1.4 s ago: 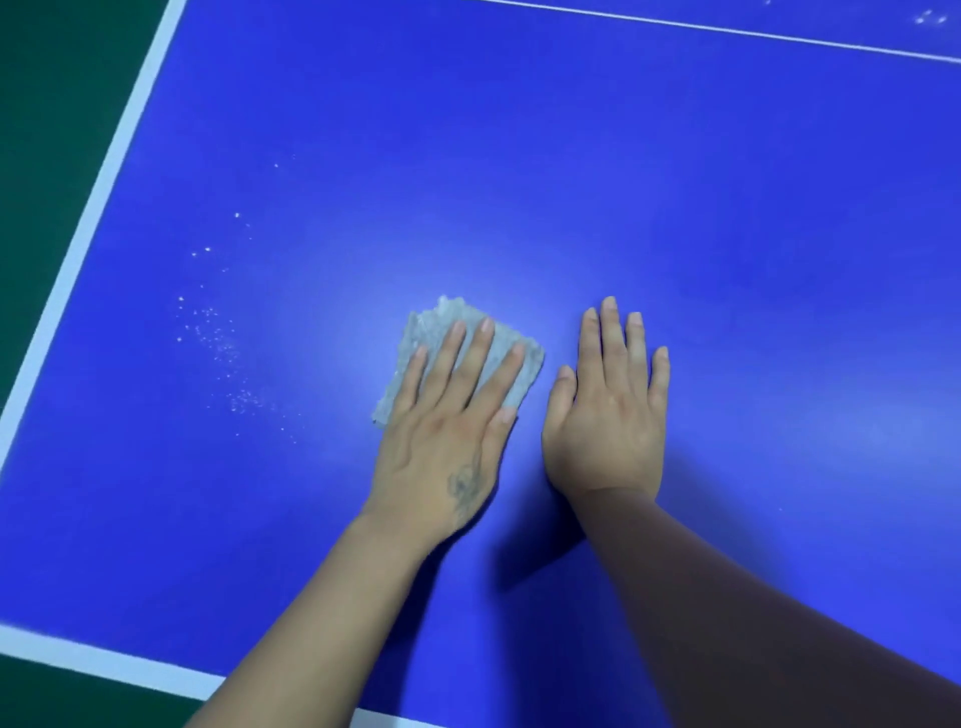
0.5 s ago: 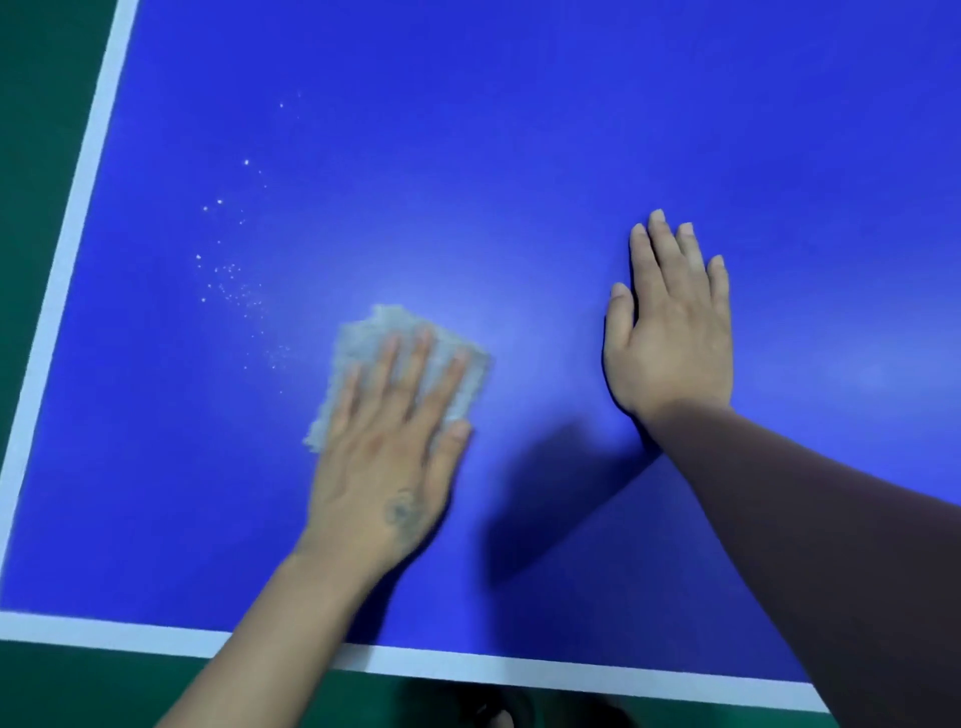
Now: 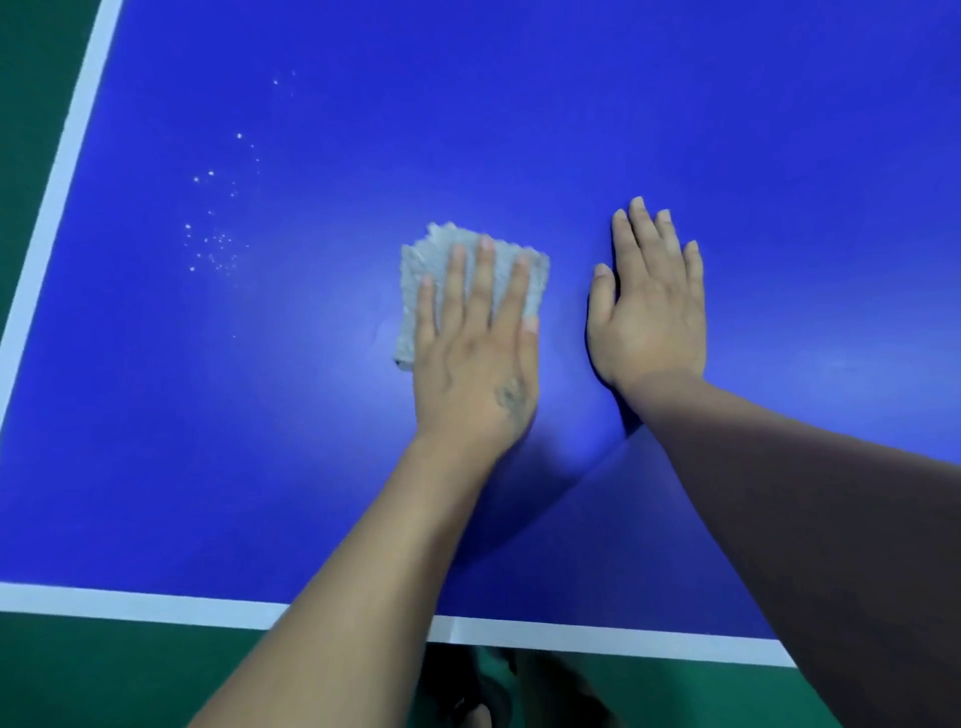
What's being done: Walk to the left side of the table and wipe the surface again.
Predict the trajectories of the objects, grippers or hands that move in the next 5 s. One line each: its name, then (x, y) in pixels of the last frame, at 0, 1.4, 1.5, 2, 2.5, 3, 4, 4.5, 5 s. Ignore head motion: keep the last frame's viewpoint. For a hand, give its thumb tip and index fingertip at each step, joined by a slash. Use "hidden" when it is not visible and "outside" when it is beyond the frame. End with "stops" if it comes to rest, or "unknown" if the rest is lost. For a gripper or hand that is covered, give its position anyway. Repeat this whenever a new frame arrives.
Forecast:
light gray cleaning cloth: (470, 302) (229, 392) (284, 373) (206, 458) (301, 357) (208, 394) (216, 280) (306, 281) (276, 168)
left hand: (521, 316)/(510, 257) (286, 380)/(253, 326) (343, 376)/(316, 316) (264, 470)/(256, 403) (357, 374)/(345, 308) (264, 400)/(237, 339) (272, 265)/(230, 216) (357, 302)/(345, 244) (325, 159)/(295, 115)
right hand: (608, 264)/(630, 210) (449, 383)/(474, 324) (448, 384)/(473, 324) (447, 383)/(473, 323) (448, 382)/(473, 323) (447, 383)/(471, 322) (454, 379)/(476, 321) (454, 367)/(476, 327) (452, 156)/(494, 109)

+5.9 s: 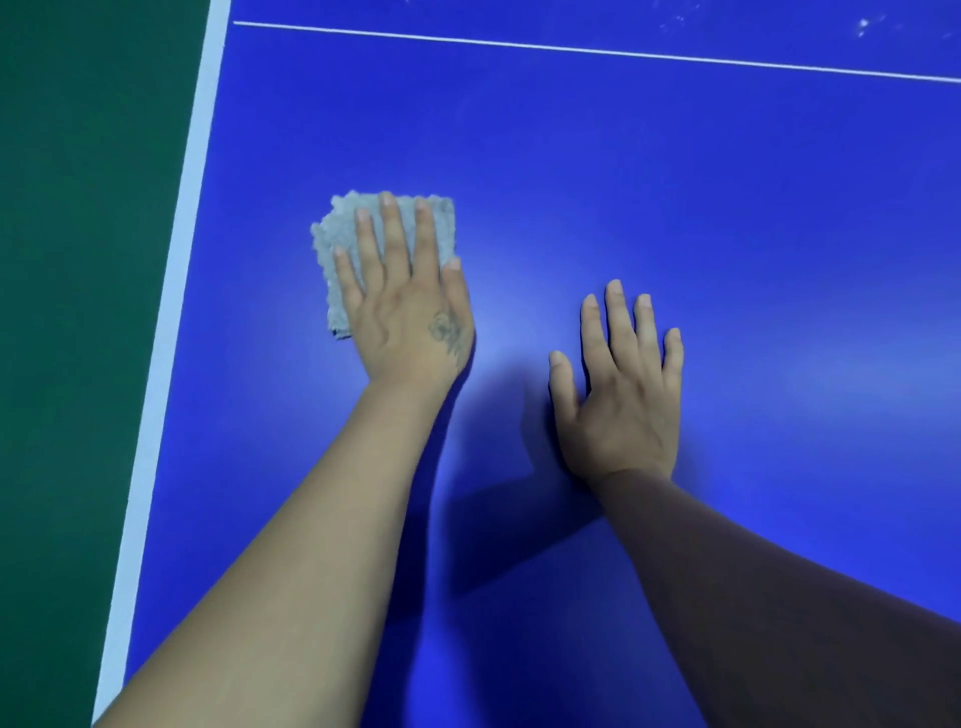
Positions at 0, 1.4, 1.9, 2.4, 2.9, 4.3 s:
light gray cleaning cloth: (387, 261) (415, 290) (418, 148) (474, 196) (560, 117) (289, 162)
left hand: (443, 260)/(409, 205) (468, 311)/(452, 250) (481, 135)/(441, 89) (519, 215)/(514, 160) (602, 135)/(604, 86) (342, 152)/(314, 106)
right hand: (567, 351)/(602, 297) (569, 352)/(603, 296) (604, 257)/(655, 210) (602, 257)/(650, 209) (602, 260)/(651, 211) (465, 241)/(512, 186)

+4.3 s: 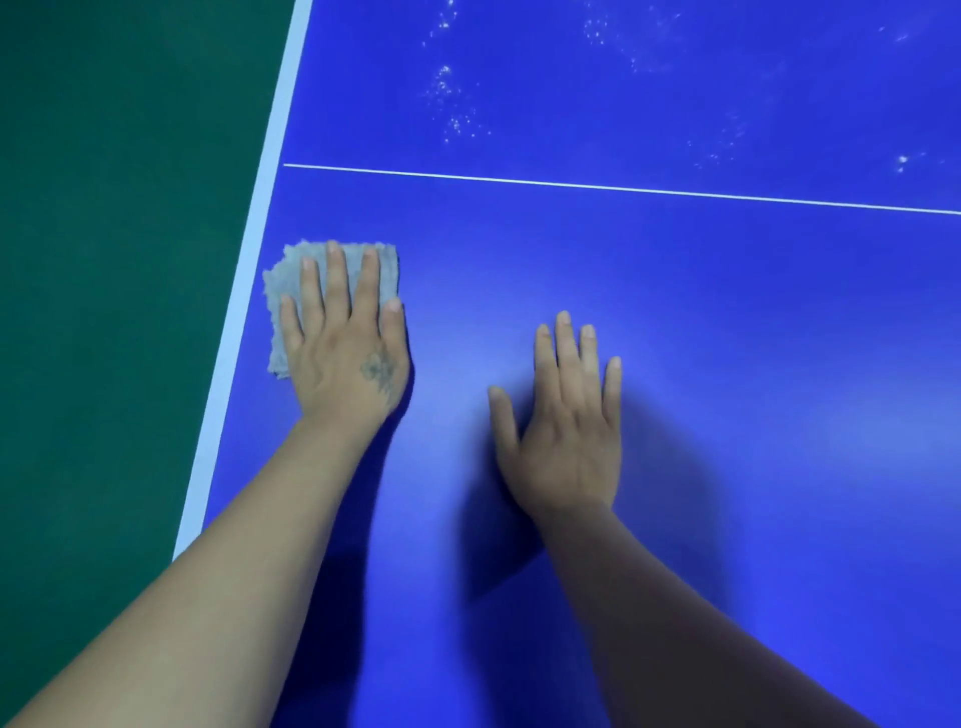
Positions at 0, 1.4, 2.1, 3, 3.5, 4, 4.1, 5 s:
light gray cleaning cloth: (332, 308) (432, 260) (335, 198) (322, 259) (288, 401) (346, 308) (366, 340) (384, 433)
left hand: (383, 300)/(358, 251) (471, 284)/(479, 233) (381, 195)/(371, 148) (367, 258)/(354, 206) (333, 418)/(336, 362) (393, 313)/(382, 258) (412, 356)/(409, 299) (434, 457)/(435, 394)
right hand: (503, 386)/(551, 328) (503, 384)/(551, 332) (502, 385)/(551, 332) (500, 385)/(551, 332) (500, 383)/(551, 330) (499, 383)/(553, 331) (500, 384)/(552, 331) (483, 508)/(542, 443)

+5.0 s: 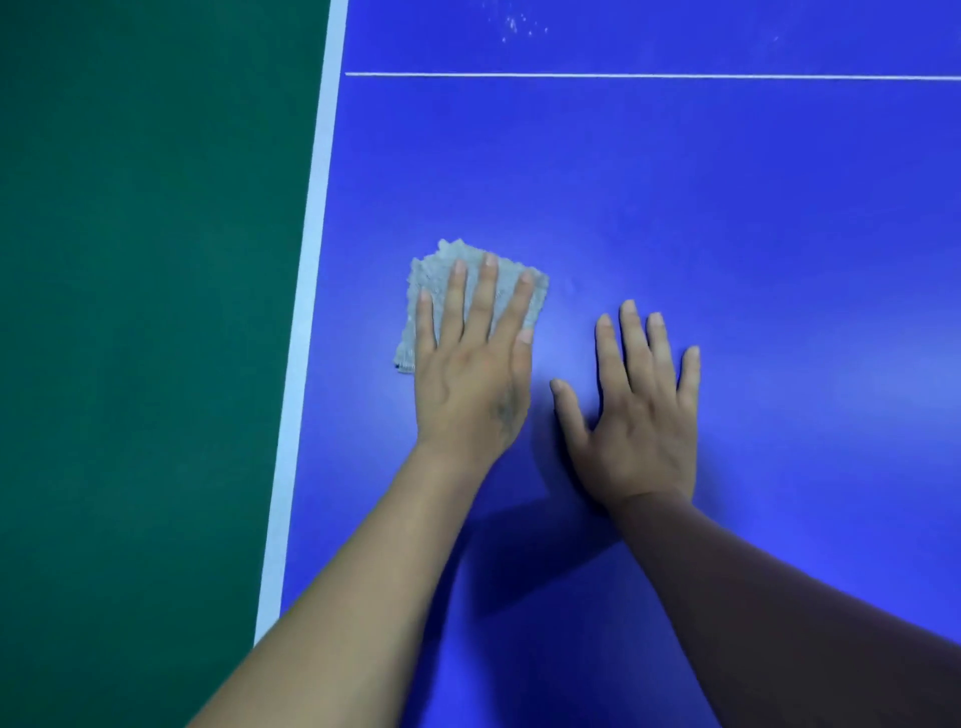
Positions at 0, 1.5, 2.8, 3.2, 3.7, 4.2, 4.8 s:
light gray cleaning cloth: (468, 312) (340, 376) (404, 611) (383, 640) (323, 699) outside (299, 716)
left hand: (518, 332)/(515, 273) (395, 366)/(362, 315) (466, 633)/(453, 562) (446, 645)/(422, 572) (384, 696)/(355, 617) outside/(487, 686) (386, 696)/(329, 623)
right hand: (566, 379)/(618, 319) (575, 377)/(619, 316) (547, 534)/(585, 456) (598, 673)/(623, 592) stops

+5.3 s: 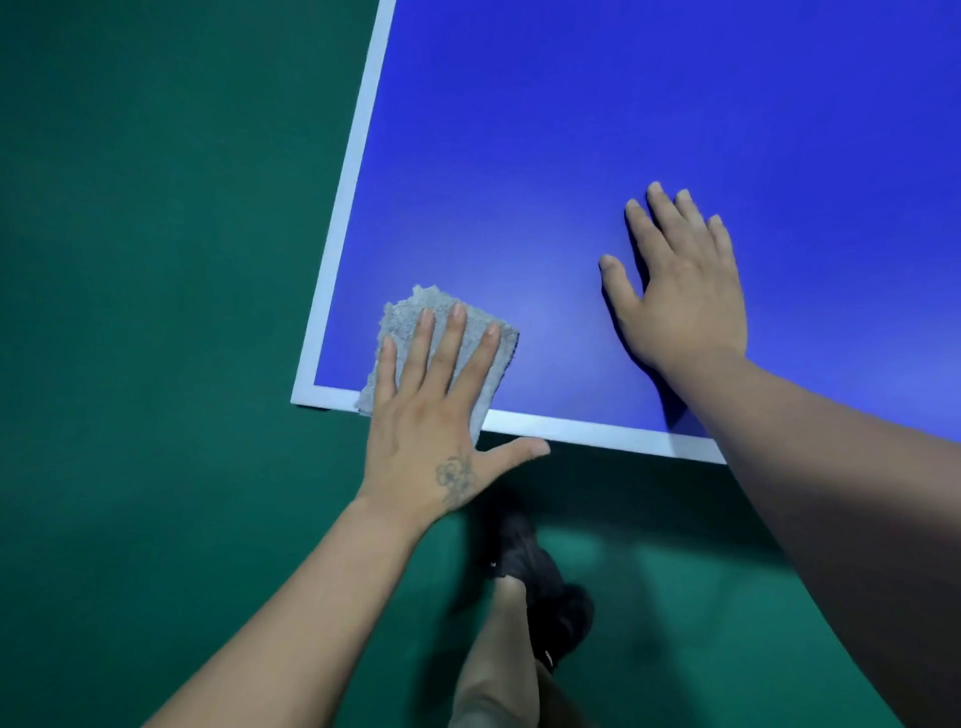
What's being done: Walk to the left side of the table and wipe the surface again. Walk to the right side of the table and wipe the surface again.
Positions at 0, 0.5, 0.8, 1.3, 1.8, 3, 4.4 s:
light gray cleaning cloth: (438, 360) (320, 397) (282, 468) hidden hidden outside outside
left hand: (539, 441)/(487, 329) (324, 455)/(342, 374) (270, 497)/(311, 474) unknown
right hand: (614, 255)/(644, 201) (604, 363)/(630, 307) (496, 466)/(493, 385) unknown

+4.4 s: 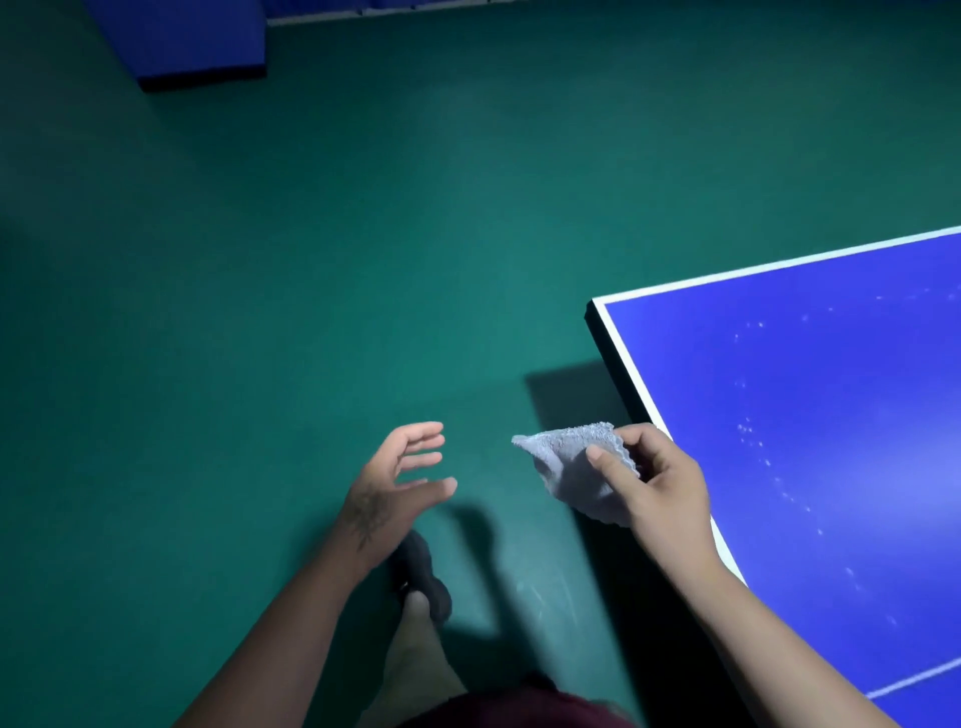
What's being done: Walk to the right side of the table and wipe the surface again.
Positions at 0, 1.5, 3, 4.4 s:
light gray cleaning cloth: (583, 470) (659, 82) (909, 68) outside
left hand: (453, 489)/(445, 432) (610, 51)/(623, 51) (913, 31)/(936, 42) outside
right hand: (591, 451)/(602, 456) (668, 80)/(670, 79) (920, 72)/(921, 65) outside

